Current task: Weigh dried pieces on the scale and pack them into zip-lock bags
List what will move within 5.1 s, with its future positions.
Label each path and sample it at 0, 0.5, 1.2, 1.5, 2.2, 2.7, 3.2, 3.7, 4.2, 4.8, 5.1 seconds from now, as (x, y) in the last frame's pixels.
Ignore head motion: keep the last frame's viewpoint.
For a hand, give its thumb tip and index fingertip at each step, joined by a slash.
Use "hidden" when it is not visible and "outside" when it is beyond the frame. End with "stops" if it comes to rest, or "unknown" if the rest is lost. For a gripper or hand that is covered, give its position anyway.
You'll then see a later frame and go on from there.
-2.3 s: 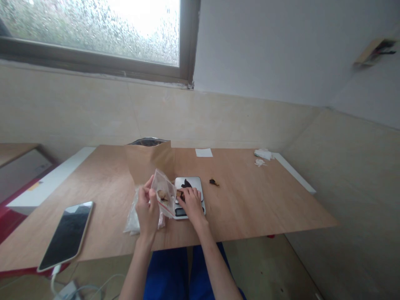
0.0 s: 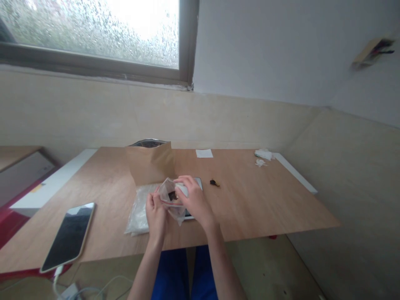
clear zip-lock bag with red seal: (173, 201) (171, 191) (188, 206) (188, 202) (184, 221) (185, 211) (185, 212) (185, 205) (189, 202) (192, 202) (193, 202)
dark dried pieces: (173, 196) (169, 190) hidden hidden hidden hidden hidden hidden hidden (185, 208) (186, 208)
left hand: (160, 190)/(161, 197) (160, 190)/(162, 196) (175, 192)/(177, 193) (169, 191)/(173, 192) (177, 199)/(183, 198) (176, 198)/(181, 199) (177, 196)/(182, 196) (161, 190)/(166, 190) (168, 193)/(174, 192) (166, 188)/(168, 190) (165, 189)/(167, 193)
right hand: (178, 189)/(173, 183) (186, 190)/(179, 188) (205, 186)/(198, 186) (212, 189)/(200, 187) (193, 228)/(188, 216) (196, 214)/(192, 212) (193, 217)/(194, 215) (203, 196)/(198, 193) (215, 188)/(206, 184) (221, 187)/(214, 191) (223, 187)/(215, 193)

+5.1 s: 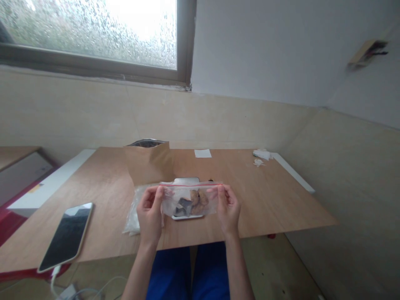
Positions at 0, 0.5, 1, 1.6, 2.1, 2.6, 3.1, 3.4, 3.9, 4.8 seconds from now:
left hand: (162, 188)/(165, 192) (163, 190)/(167, 193) (168, 192)/(168, 197) (172, 192)/(172, 195) (172, 191)/(175, 195) (178, 194)/(177, 192) (182, 197)/(183, 196) (182, 198)/(182, 197) (184, 198)/(185, 198) (186, 199)/(187, 199)
right hand: (220, 186)/(212, 191) (211, 188)/(207, 189) (208, 191)/(205, 192) (215, 189)/(212, 191) (211, 191)/(209, 190) (210, 191)/(209, 190) (206, 192)/(205, 192) (202, 193)/(200, 194) (202, 194)/(199, 194) (196, 198)/(193, 198)

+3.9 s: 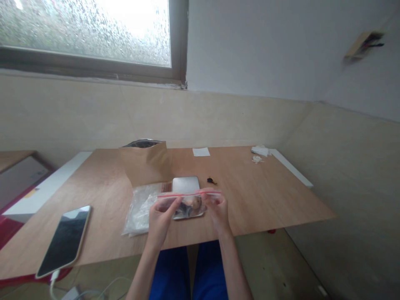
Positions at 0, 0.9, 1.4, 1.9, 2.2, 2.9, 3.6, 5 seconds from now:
clear zip-lock bag with red seal: (189, 205) (188, 206) (187, 206) (184, 206) (182, 208) (240, 184) (238, 181) (233, 181)
brown kraft paper pouch: (146, 163) (146, 163) (146, 163) (146, 163) (146, 163) (146, 163) (150, 164) (149, 184)
small dark and tan dried piece: (211, 181) (211, 181) (211, 181) (211, 181) (211, 181) (211, 181) (211, 181) (189, 189)
dark dried pieces: hidden hidden hidden hidden (177, 217) (238, 187) hidden hidden
left hand: (182, 198)/(183, 198) (184, 199)/(185, 199) (187, 199)/(187, 200) (179, 196)/(180, 197) (162, 191)/(173, 194) (134, 184)/(159, 180) (135, 146)/(138, 149) (129, 184)/(129, 180)
right hand: (200, 193)/(197, 193) (194, 197)/(191, 198) (191, 198)/(189, 200) (195, 193)/(186, 196) (205, 188)/(191, 199) (256, 171)/(253, 182) (226, 178)/(227, 174) (185, 188)/(183, 186)

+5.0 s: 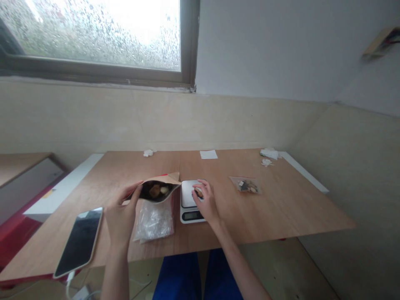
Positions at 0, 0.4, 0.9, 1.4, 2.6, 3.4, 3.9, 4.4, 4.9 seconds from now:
left hand: (141, 187)/(141, 183) (148, 197)/(149, 190) (156, 200)/(157, 191) (159, 198)/(158, 189) (144, 189)/(142, 183) (149, 193)/(149, 187) (150, 202)/(150, 193) (153, 202)/(153, 194) (154, 200)/(154, 191)
right hand: (195, 192)/(193, 189) (164, 200)/(158, 196) (164, 194)/(160, 184) (173, 193)/(169, 187) (195, 196)/(195, 195) (187, 192)/(180, 194) (155, 196)/(152, 193) (161, 202)/(159, 200) (178, 197)/(177, 195)

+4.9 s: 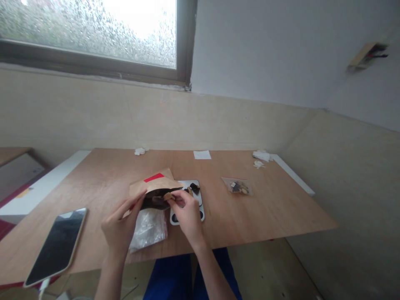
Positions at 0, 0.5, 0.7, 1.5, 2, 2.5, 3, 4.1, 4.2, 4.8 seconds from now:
brown dried slice: (169, 197) (198, 195) (195, 198) (194, 202) stops
left hand: (143, 201)/(143, 192) (139, 196)/(139, 189) (139, 196)/(139, 188) (142, 195)/(142, 188) (140, 194)/(139, 187) (140, 194)/(139, 187) (143, 200)/(143, 191) (143, 202)/(142, 193) (143, 202)/(142, 193) (142, 192)/(140, 186)
right hand: (168, 198)/(167, 196) (203, 196)/(199, 196) (202, 200)/(196, 198) (193, 187)/(187, 184) (185, 185)/(182, 185) (188, 180)/(183, 181) unknown

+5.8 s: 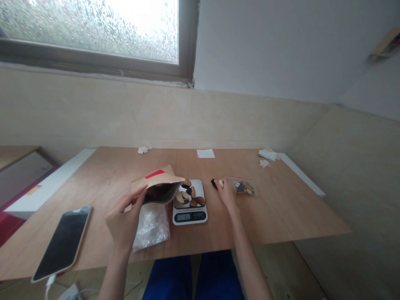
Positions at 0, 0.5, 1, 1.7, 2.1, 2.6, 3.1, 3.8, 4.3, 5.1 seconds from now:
brown kraft paper pouch: (159, 185) (149, 171) (147, 164) stops
black dried piece: (214, 184) (215, 184) (215, 184) (215, 184) (215, 184) (215, 184) (215, 184) (215, 184) (215, 184) (217, 197)
brown dried slice: (197, 202) (197, 202) (197, 202) (197, 202) (197, 201) (221, 200) (224, 197) (224, 197) hidden hidden
pale cream dried slice: (221, 183) (217, 195) (200, 185) (204, 185) (205, 187) (207, 190) (209, 192) (200, 187) stops
left hand: (146, 193)/(144, 186) (121, 165)/(120, 163) (142, 184)/(129, 182) (163, 206)/(166, 204) (158, 215)/(161, 213) (159, 215)/(162, 214) (159, 215)/(162, 215) (158, 216)/(162, 215) (159, 215)/(161, 215) (166, 213)/(161, 209)
right hand: (216, 180)/(219, 185) (220, 189)/(218, 193) (200, 180)/(200, 184) (203, 177)/(206, 180) (201, 197)/(203, 196) (224, 194)/(224, 193) (212, 184)/(210, 184) (207, 181)/(204, 179) (213, 185)/(210, 183) (218, 196)/(216, 195)

